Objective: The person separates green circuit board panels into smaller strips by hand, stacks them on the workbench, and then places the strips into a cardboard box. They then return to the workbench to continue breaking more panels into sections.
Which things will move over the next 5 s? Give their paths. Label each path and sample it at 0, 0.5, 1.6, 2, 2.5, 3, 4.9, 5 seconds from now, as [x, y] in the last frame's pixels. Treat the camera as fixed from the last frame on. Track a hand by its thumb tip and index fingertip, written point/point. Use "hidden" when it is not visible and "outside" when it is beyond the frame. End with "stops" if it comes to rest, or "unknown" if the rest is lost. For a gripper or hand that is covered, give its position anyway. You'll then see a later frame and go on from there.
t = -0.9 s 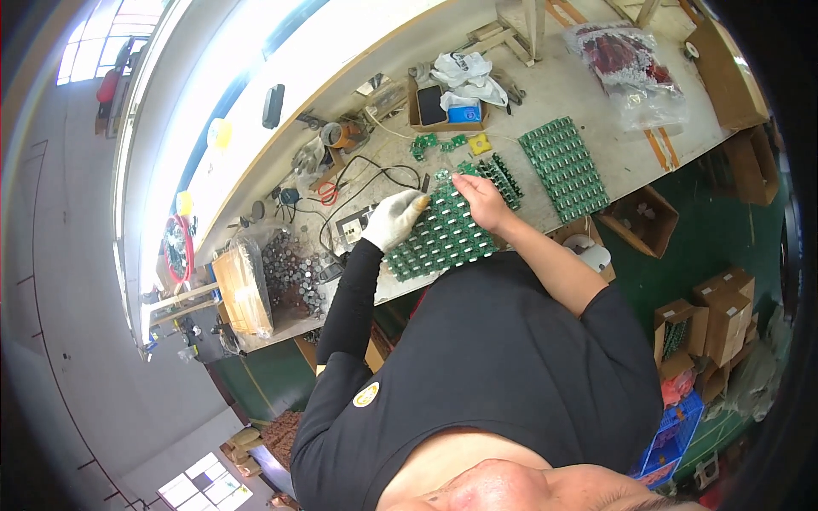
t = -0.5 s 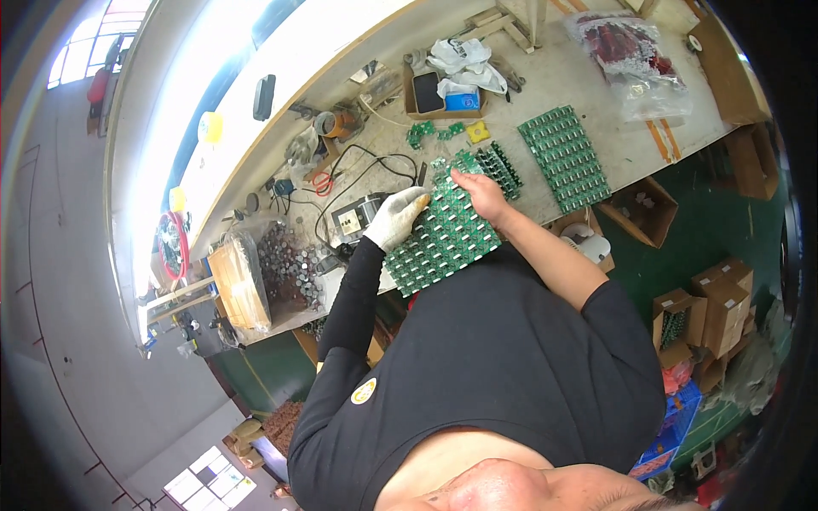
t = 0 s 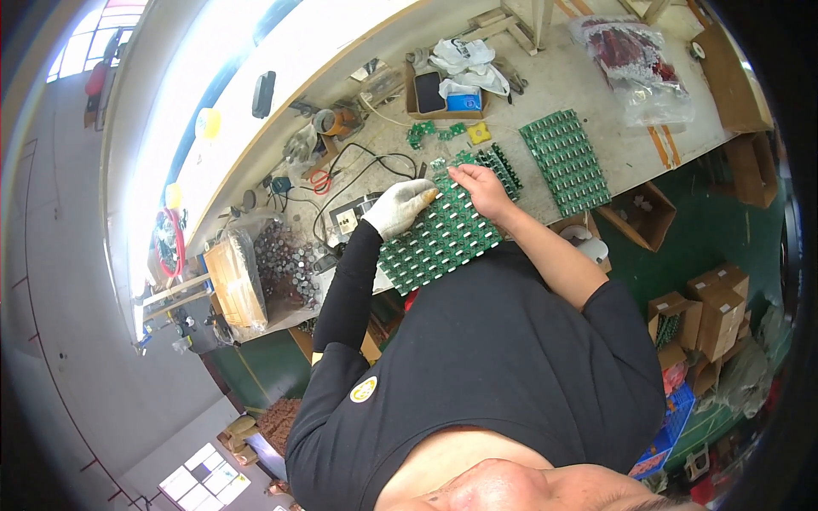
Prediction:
green circuit board panel: [437, 236] [440, 238] [431, 238] [435, 238] [425, 244] [432, 242] [428, 248] [426, 248]
left hand: [434, 196]/[434, 192] [434, 193]/[437, 190] [426, 192]/[428, 192] [424, 193]/[427, 195] [419, 201]/[419, 196] [423, 199]/[423, 204] [411, 212]/[415, 211] [407, 210]/[410, 210]
right hand: [452, 170]/[451, 186] [455, 169]/[444, 177] [437, 178]/[431, 186] [439, 175]/[430, 182] [479, 152]/[484, 159] [430, 183]/[433, 199] [461, 158]/[468, 165] [458, 156]/[467, 160]

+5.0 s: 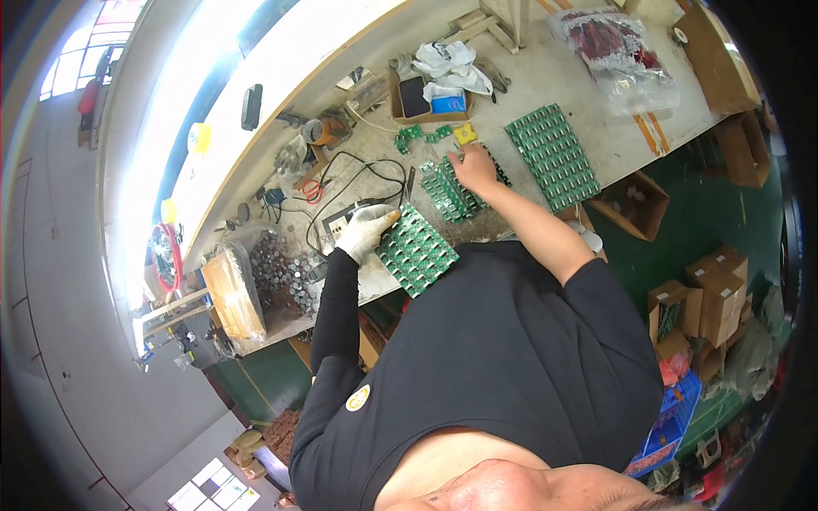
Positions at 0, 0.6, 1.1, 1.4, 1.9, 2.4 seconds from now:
left hand: [396, 213]/[399, 213] [403, 204]/[406, 208] [397, 211]/[402, 204] [403, 208]/[406, 216] [397, 202]/[406, 213] [392, 195]/[400, 211]
right hand: [444, 158]/[454, 162] [410, 187]/[405, 198] [446, 159]/[455, 166] [410, 191]/[411, 204] [409, 197]/[405, 208] [446, 160]/[455, 169]

